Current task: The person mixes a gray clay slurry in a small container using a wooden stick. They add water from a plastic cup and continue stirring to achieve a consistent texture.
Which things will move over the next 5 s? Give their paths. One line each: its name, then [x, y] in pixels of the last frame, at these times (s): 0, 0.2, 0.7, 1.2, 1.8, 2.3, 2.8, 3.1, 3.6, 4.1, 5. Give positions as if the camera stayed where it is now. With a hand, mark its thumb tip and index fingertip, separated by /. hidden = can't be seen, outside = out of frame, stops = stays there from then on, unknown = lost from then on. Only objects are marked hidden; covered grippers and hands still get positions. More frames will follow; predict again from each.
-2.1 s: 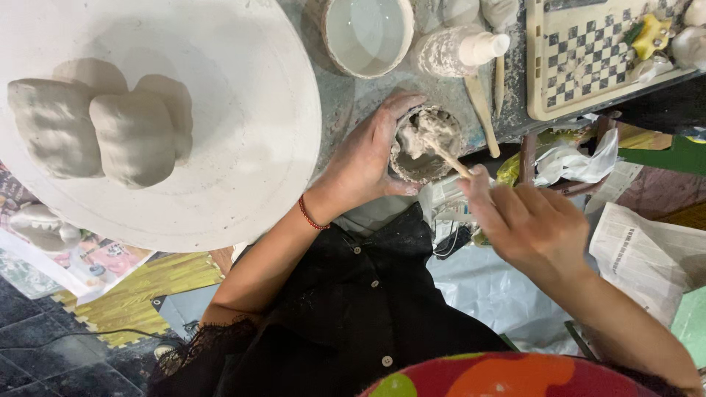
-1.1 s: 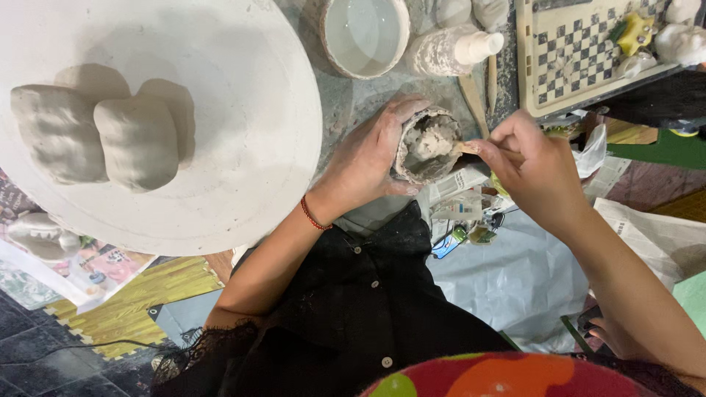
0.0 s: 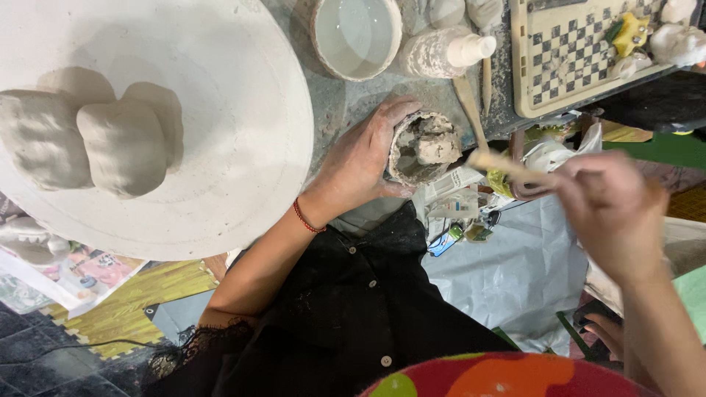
wooden stirring stick: [516, 170] [470, 159] [448, 144] [494, 158] [476, 156] [455, 155] [461, 155] [449, 161] [447, 166] [469, 176] [446, 154]
lump of wet gray clay: [436, 148] [429, 143] [424, 134] [423, 139] [422, 138] [420, 140] [425, 144] [423, 141] [424, 146] [428, 145] [427, 137]
right hand: [550, 171]/[567, 160] [497, 165]/[517, 162] [463, 146]/[499, 131] [516, 182]/[541, 175] [498, 181]/[503, 164] [486, 185]/[470, 175] [484, 189]/[470, 169] [492, 196]/[468, 173] [459, 194]/[464, 174] [488, 235]/[484, 194] [491, 194]/[470, 209]

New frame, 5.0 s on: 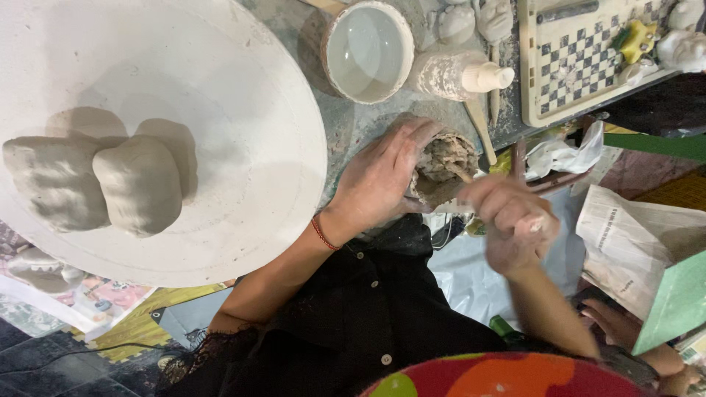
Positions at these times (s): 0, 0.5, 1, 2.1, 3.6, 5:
wooden stirring stick: [464, 176] [487, 190] [485, 156] [542, 187] [415, 234] [422, 244]
small clay-crusted container: [443, 169] [445, 169] [449, 169] [457, 202] stops
lump of wet gray clay: [445, 159] [445, 164] [445, 163] [487, 181] [379, 234] [408, 219]
left hand: [422, 214]/[432, 123] [427, 208]/[436, 122] [428, 213]/[443, 122] [467, 235]/[422, 173] [307, 214]/[446, 188] [373, 175]/[434, 133]
right hand: [513, 220]/[490, 231] [556, 270]/[497, 256] [612, 147]/[559, 173] [687, 179]/[647, 220] [431, 249]/[428, 241] [451, 262]/[429, 260]

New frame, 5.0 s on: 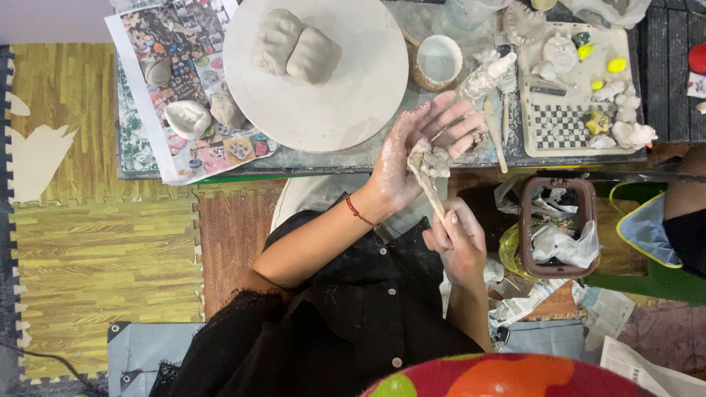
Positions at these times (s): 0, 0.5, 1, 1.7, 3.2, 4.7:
wooden stirring stick: [432, 196] [447, 191] [462, 201] [462, 209] [431, 198] [456, 188]
lump of wet gray clay: [428, 160] [420, 149] [422, 164] [416, 158] [412, 168] [424, 175]
left hand: [416, 105]/[454, 96] [407, 105]/[454, 95] [404, 105]/[453, 103] [427, 127]/[433, 104] [395, 133]/[455, 161] [468, 210]/[456, 113]
right hand: [453, 214]/[436, 213] [466, 204]/[454, 230] [482, 206]/[479, 208] [476, 219]/[467, 230] [442, 203]/[437, 217] [474, 209]/[462, 204]

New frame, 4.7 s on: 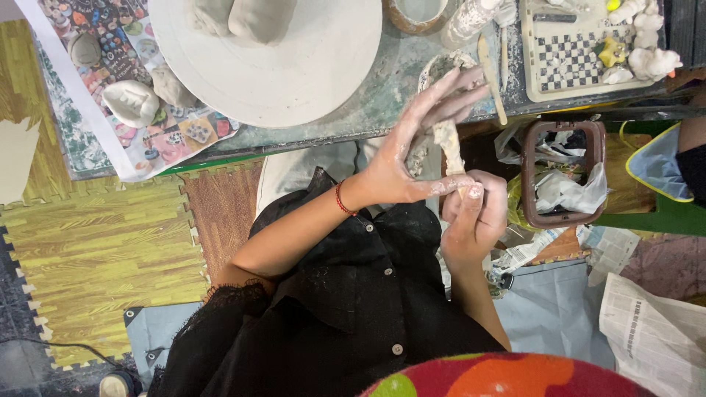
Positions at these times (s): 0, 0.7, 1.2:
lump of wet gray clay: [417, 154] [417, 147] [409, 139]
left hand: [469, 190]/[450, 77] [467, 181]/[435, 64] [463, 168]/[421, 49]

